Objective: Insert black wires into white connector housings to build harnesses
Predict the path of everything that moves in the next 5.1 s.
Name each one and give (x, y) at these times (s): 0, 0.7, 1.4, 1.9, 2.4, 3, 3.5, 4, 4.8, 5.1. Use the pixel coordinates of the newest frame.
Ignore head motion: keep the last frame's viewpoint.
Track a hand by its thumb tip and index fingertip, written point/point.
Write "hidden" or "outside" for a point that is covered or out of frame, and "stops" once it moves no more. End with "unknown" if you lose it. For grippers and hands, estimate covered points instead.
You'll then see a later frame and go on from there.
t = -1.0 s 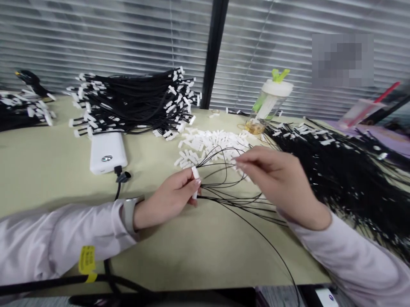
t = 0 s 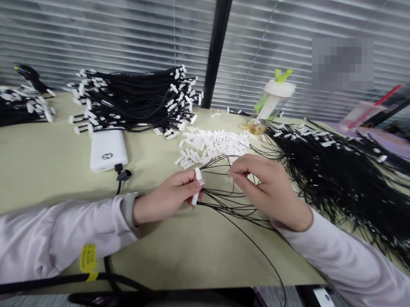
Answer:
black wire harness with white connectors: (218, 186) (219, 193) (219, 199) (214, 177) (216, 171) (231, 181) (224, 187) stops
left hand: (206, 183)/(202, 192) (209, 189)/(206, 200) (211, 194)/(206, 205) (205, 174)/(198, 185) (202, 171)/(198, 181) (215, 179)/(211, 190) (214, 185)/(208, 196) (215, 185)/(209, 194) (215, 188)/(209, 198) (215, 189)/(210, 199)
right hand: (235, 175)/(233, 179) (226, 177)/(221, 180) (225, 180)/(220, 185) (221, 189)/(225, 195) (288, 121)/(283, 113) (252, 160)/(248, 164) (231, 175)/(222, 179) (231, 179)/(234, 191) stops

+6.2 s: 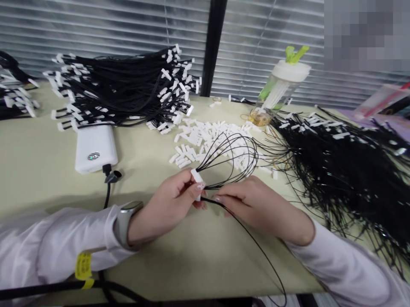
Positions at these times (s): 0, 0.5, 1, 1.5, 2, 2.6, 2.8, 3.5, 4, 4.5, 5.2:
black wire harness with white connectors: (221, 175) (220, 177) (217, 175) (220, 183) (220, 184) (216, 187) (217, 186) (217, 195) (217, 195) (217, 194) (217, 197)
right hand: (221, 198)/(224, 213) (217, 202)/(219, 212) (234, 189)/(233, 196) (281, 148)/(278, 136) (336, 120)/(366, 101) (232, 178)/(230, 183) (232, 179)/(231, 185) (220, 193)/(215, 196) (221, 193)/(218, 197) (223, 193)/(218, 194) (215, 195)/(213, 197)

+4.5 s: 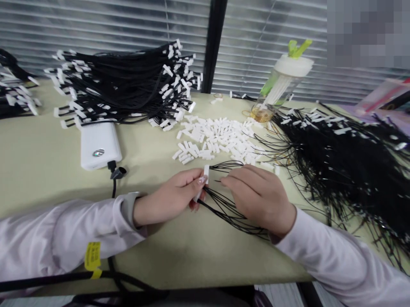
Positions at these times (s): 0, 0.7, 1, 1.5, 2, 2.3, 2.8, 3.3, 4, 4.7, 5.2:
black wire harness with white connectors: (222, 188) (222, 191) (218, 169) (214, 167) (214, 170) (218, 173) (220, 180) (220, 183) (220, 187) (213, 160) (217, 165)
left hand: (210, 179)/(206, 192) (213, 180)/(208, 194) (196, 164)/(197, 175) (200, 168)/(199, 179) (203, 170)/(201, 182) (199, 166)/(198, 179) (204, 172)/(202, 185) (205, 177)/(203, 190) (210, 181)/(207, 194) (189, 161)/(193, 171) (198, 171)/(199, 183)
right hand: (228, 187)/(223, 188) (220, 189)/(218, 191) (249, 150)/(249, 152) (220, 186)/(224, 198) (226, 185)/(232, 193) (348, 114)/(336, 99) (232, 178)/(224, 160) (224, 178)/(225, 186) (220, 182)/(219, 186) (233, 193)/(242, 207) (214, 190)/(214, 203)

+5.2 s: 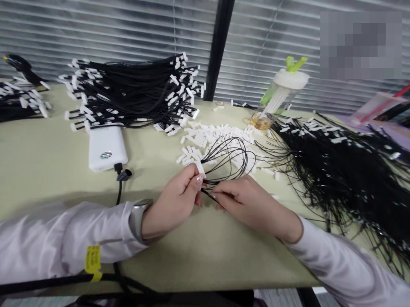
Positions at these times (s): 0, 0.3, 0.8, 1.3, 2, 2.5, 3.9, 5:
black wire harness with white connectors: (220, 170) (221, 169) (218, 171) (224, 177) (223, 185) (224, 186) (217, 169) (223, 175)
left hand: (202, 175)/(203, 186) (203, 173)/(204, 185) (201, 170)/(201, 182) (203, 172)/(203, 186) (209, 177)/(206, 189) (211, 179)/(207, 192) (199, 166)/(199, 177) (204, 171)/(202, 185)
right hand: (217, 194)/(217, 206) (218, 195)/(214, 196) (232, 185)/(237, 194) unknown

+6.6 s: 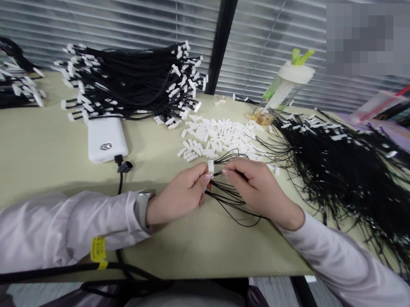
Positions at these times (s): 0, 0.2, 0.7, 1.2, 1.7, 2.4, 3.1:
black wire harness with white connectors: (224, 181) (223, 180) (222, 182) (223, 182) (222, 184) (222, 185) (218, 156)
left hand: (212, 175)/(209, 187) (211, 171)/(208, 183) (212, 173)/(208, 185) (213, 174)/(209, 186) (213, 174)/(208, 187) (216, 174)/(207, 189) (195, 152)/(196, 164)
right hand: (226, 173)/(224, 179) (223, 177)/(219, 184) (228, 178)/(220, 181) (230, 177)/(225, 180) (227, 180)/(223, 184) (225, 179)/(225, 184) (261, 148)/(264, 163)

